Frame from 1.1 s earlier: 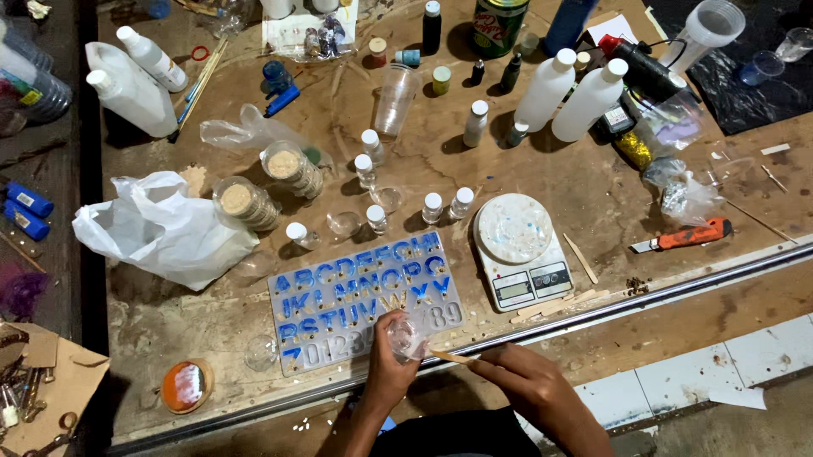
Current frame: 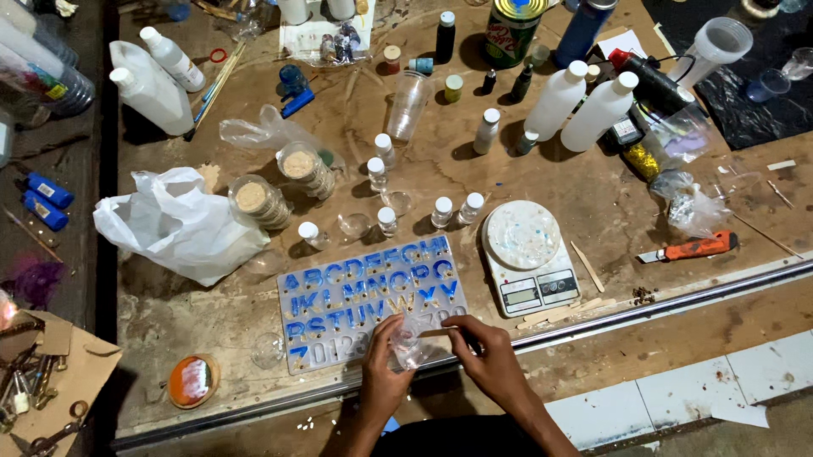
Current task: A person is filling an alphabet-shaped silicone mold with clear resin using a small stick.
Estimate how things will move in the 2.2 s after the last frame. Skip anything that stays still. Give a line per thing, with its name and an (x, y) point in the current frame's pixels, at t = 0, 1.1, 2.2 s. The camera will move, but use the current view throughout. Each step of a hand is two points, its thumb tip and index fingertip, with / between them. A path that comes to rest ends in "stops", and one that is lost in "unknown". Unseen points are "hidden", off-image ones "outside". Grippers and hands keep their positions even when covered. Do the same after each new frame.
small clear plastic cup: (409, 343) (265, 335) (257, 266)
small wooden stick: (434, 333) (420, 321) (469, 322)
left hand: (420, 361)/(400, 318) (292, 331)/(256, 319) (277, 272)/(228, 270)
right hand: (450, 333)/(442, 325) (423, 332)/(420, 303) (486, 330)/(480, 307)

